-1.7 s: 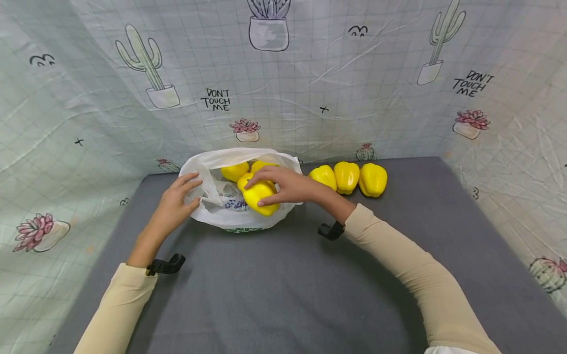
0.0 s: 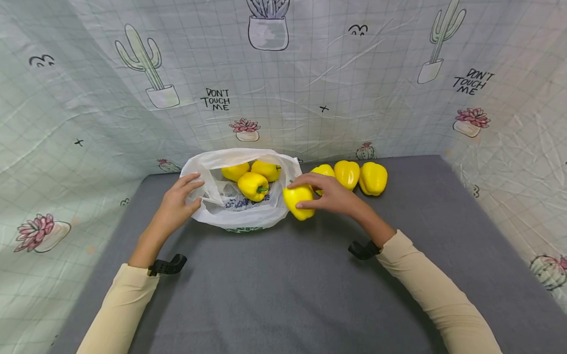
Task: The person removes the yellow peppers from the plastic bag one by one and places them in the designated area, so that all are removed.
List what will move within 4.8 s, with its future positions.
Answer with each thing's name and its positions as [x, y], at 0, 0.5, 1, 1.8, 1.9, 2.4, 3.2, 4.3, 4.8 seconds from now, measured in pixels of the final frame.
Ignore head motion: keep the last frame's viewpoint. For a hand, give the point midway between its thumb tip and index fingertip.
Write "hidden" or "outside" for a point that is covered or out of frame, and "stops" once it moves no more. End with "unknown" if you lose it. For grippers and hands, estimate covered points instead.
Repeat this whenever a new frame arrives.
yellow bell pepper: [299, 202] [307, 201] [315, 200] [323, 205] [323, 205] [325, 207] [330, 213] [334, 212] [328, 206]
right hand: [291, 198] [301, 196] [311, 195] [318, 200] [318, 200] [320, 201] [328, 207] [333, 205] [328, 198]

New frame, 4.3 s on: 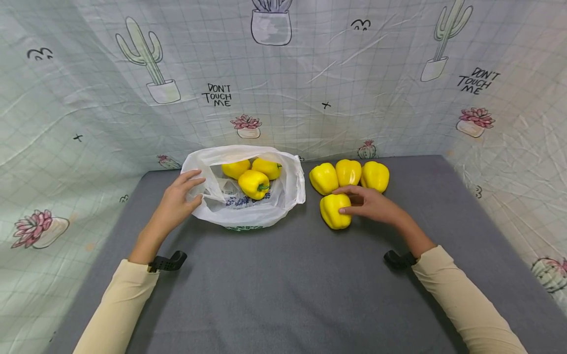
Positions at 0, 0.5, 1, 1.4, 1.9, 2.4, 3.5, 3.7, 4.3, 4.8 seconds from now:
yellow bell pepper: [336, 211] [330, 204] [328, 199] [329, 198] [330, 198] [331, 197] [330, 196] stops
right hand: [335, 203] [329, 196] [328, 190] [330, 189] [330, 189] [332, 189] [331, 188] [328, 189] [323, 190] [324, 185]

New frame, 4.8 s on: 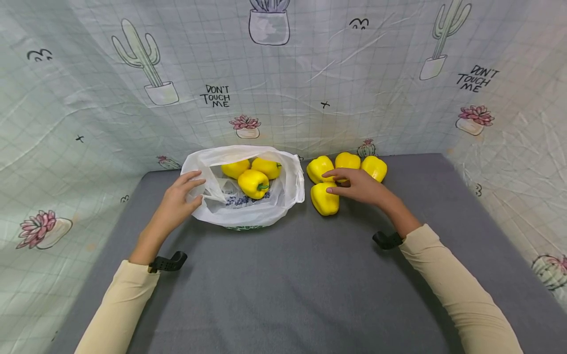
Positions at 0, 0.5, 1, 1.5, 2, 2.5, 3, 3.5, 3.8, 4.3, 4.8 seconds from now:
yellow bell pepper: [235, 167] [235, 167] [235, 167] [235, 167] [235, 167] [235, 167] [235, 167] [231, 172] [229, 180] stops
right hand: [324, 185] [311, 182] [291, 181] [270, 178] [253, 176] [238, 165] [227, 157] [222, 167] [223, 179] stops

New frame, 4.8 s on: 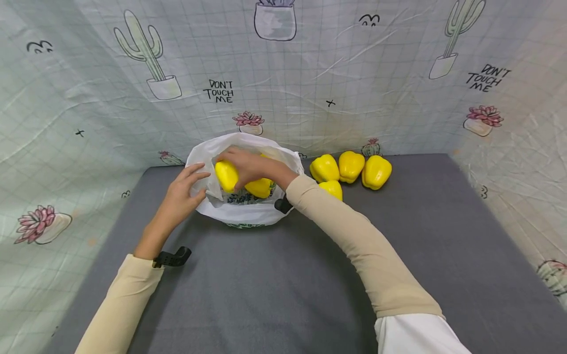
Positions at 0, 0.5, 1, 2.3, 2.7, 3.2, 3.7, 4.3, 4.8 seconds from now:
yellow bell pepper: [228, 176] [237, 184] [249, 176] [279, 179] [282, 180] [287, 179] [297, 176] [301, 177] [305, 178]
right hand: [222, 176] [232, 183] [246, 170] [274, 173] [277, 173] [282, 174] [293, 168] [299, 168] [302, 169]

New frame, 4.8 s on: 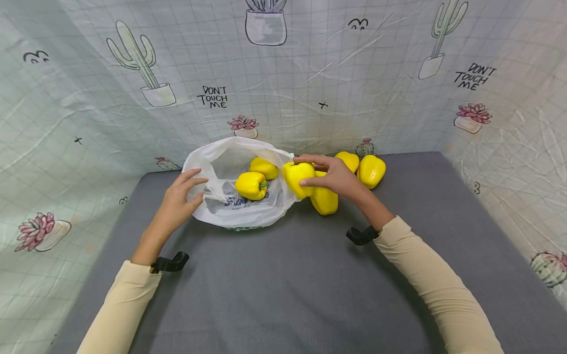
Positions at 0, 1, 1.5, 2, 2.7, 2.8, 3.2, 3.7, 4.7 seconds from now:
yellow bell pepper: [299, 179] [307, 180] [313, 182] [321, 181] [328, 176] [330, 174] [334, 172] [337, 173] [341, 176]
right hand: [296, 170] [304, 172] [310, 177] [318, 177] [326, 169] [327, 166] [332, 163] [335, 164] [338, 168]

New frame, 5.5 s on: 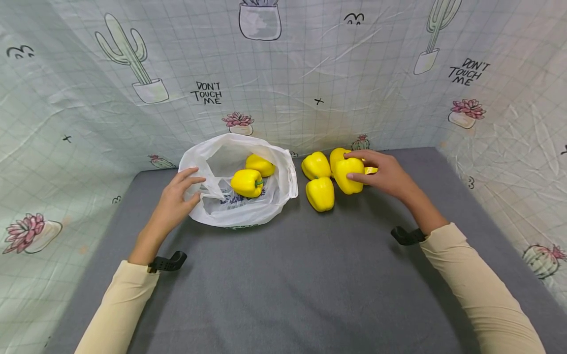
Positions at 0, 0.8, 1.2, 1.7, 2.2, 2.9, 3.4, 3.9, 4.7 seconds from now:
yellow bell pepper: [349, 175] [351, 179] [352, 180] [352, 181] [352, 183] [350, 189] [349, 190] stops
right hand: [346, 167] [348, 171] [350, 172] [350, 174] [350, 175] [347, 181] stops

